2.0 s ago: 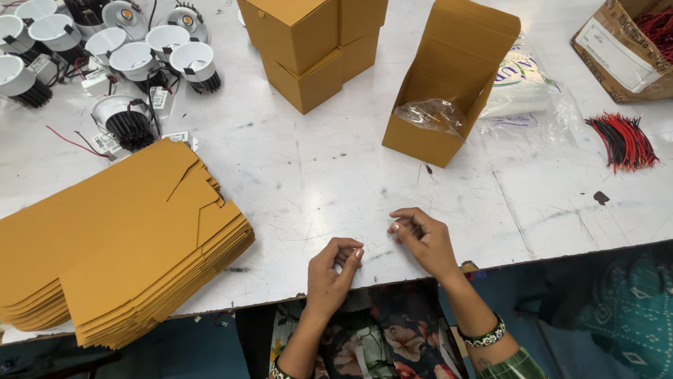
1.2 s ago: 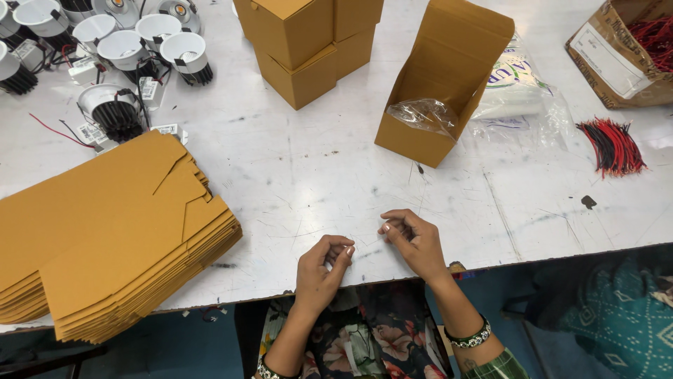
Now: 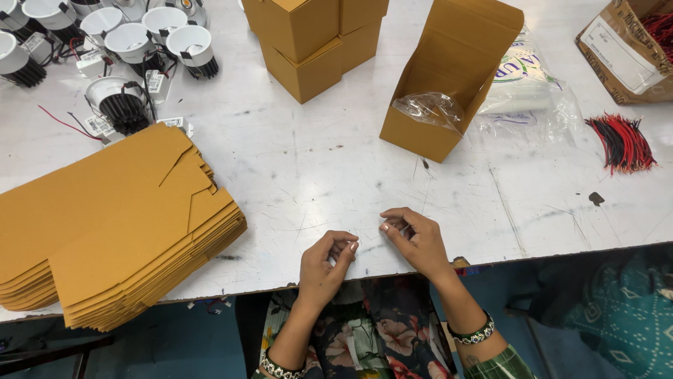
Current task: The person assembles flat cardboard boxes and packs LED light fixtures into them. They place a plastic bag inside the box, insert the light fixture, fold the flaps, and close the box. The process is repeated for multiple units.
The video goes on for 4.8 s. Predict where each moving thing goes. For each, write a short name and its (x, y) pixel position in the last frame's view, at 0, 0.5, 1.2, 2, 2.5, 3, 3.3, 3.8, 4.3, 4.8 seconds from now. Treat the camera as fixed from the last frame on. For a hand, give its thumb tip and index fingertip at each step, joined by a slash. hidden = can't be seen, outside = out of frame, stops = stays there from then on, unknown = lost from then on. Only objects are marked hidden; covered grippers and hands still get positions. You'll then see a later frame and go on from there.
open brown cardboard box: (444, 89) (444, 89) (444, 89) (381, 98) (275, 136) (275, 136) (275, 136) (275, 136) (277, 137) (247, 101)
small clear plastic bag: (429, 109) (429, 109) (429, 109) (379, 122) (280, 166) (280, 166) (280, 166) (280, 166) (280, 168) (264, 135)
printed packet of plastic bags: (522, 86) (522, 86) (522, 86) (522, 86) (522, 86) (503, 77) (486, 106) (440, 174) (431, 181) (431, 181)
left hand: (354, 244)/(354, 239) (355, 245)/(354, 240) (354, 244)/(353, 238) (360, 243)/(360, 237) (357, 246)/(357, 241) (352, 237)/(353, 233) (353, 235)/(353, 229) (369, 167)/(366, 151) (337, 83)/(310, 96) (297, 44)/(263, 53)
right hand: (384, 227)/(383, 216) (384, 226)/(383, 217) (405, 212)/(402, 205) (414, 106)/(423, 92) (445, 139)/(451, 95) (480, 134)/(478, 129) (449, 164)/(451, 160) (397, 227)/(393, 219) (415, 106)/(399, 104) outside

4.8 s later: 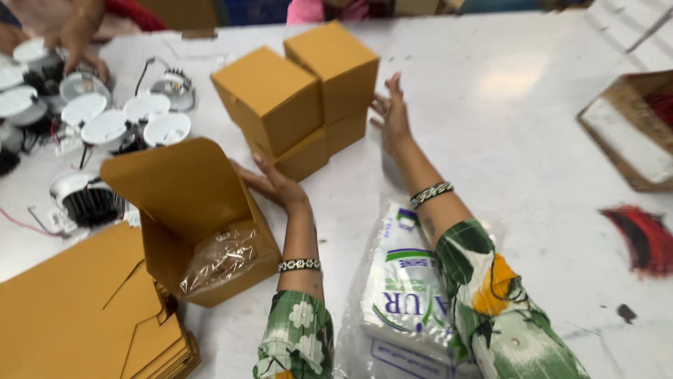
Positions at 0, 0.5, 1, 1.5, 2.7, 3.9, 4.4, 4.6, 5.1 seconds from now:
stack of closed brown boxes: (302, 97) (322, 109) (465, 123) (505, 121) (525, 113) stops
left hand: (258, 159)/(227, 162) (287, 149)/(266, 138) (393, 156)/(388, 138) (441, 170)/(432, 148) (433, 254)/(431, 198) outside/(285, 363) (278, 369)/(286, 351) (283, 370)/(291, 354) (284, 365)/(292, 348)
right hand: (400, 79)/(389, 84) (403, 92)/(381, 94) (566, 126)/(525, 121) (547, 150)/(568, 134) (502, 212)/(532, 179) (449, 262)/(461, 292) (437, 283)/(436, 299) (442, 291)/(439, 307) (443, 293)/(439, 310)

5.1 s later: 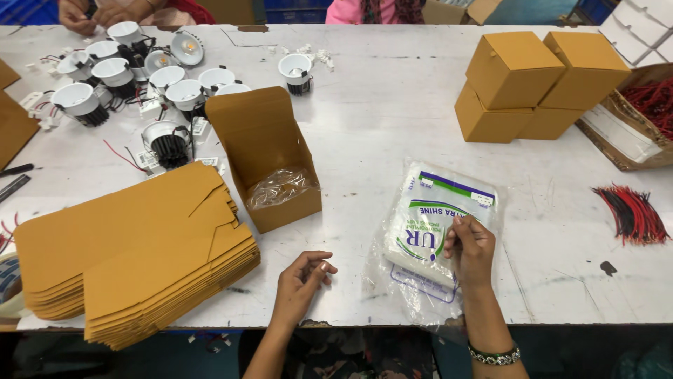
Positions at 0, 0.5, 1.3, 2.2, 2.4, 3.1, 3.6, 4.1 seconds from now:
left hand: (326, 266)/(331, 258) (325, 267)/(330, 258) (323, 267)/(330, 259) (330, 272)/(334, 262) (332, 272)/(336, 263) (336, 275)/(340, 265) stops

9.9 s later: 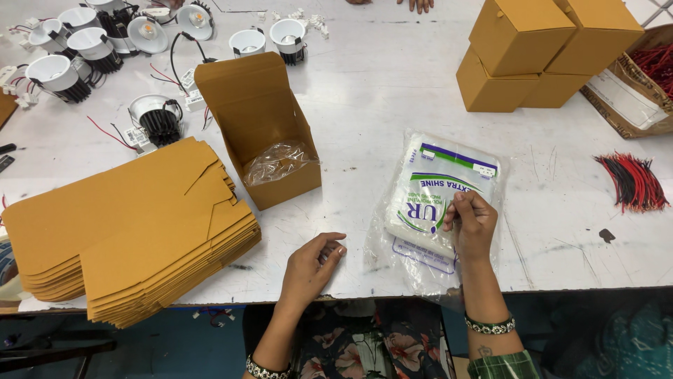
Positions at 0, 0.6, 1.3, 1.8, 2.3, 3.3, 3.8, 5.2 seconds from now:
printed packet of plastic bags: (439, 201) (439, 201) (439, 201) (439, 201) (444, 202) (428, 171) (416, 146) (369, 65)
left hand: (344, 250)/(343, 236) (347, 250)/(349, 237) (361, 254)/(361, 243) (347, 252)/(346, 240) (351, 255)/(349, 244) (354, 259)/(354, 249) (354, 259)/(354, 247) (352, 258)/(349, 253)
right hand: (460, 195)/(454, 206) (455, 189)/(451, 201) (452, 180)/(452, 197) (447, 193)/(443, 207) (463, 245)/(477, 227) (426, 222)/(448, 186) (412, 188)/(436, 156) (364, 97)/(364, 99)

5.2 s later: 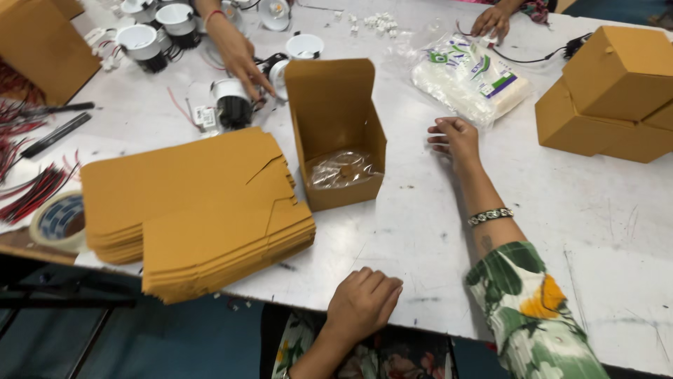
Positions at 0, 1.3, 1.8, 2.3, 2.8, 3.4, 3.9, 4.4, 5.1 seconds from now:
open brown cardboard box: (338, 137) (412, 189) (407, 205) (407, 205) (407, 205) (407, 205) (407, 205) (416, 204) (477, 144)
small clear plastic bag: (343, 169) (415, 194) (430, 202) (376, 273) (367, 306) (348, 351) (345, 334) (150, 172) (225, 181)
left hand: (397, 292)/(395, 286) (393, 301)/(391, 297) (393, 301)/(391, 297) (351, 336)/(311, 258) (298, 298)/(303, 295) (365, 358)/(340, 297) (313, 301)/(322, 293) (124, 228)/(103, 211) (250, 202)/(247, 205)
right hand: (436, 121)/(434, 122) (409, 250)/(406, 215) (449, 217)/(440, 211) (422, 304)/(399, 295) (424, 337)/(409, 348) outside/(349, 356) outside/(371, 356) (347, 265)/(354, 225) (322, 109)/(328, 83)

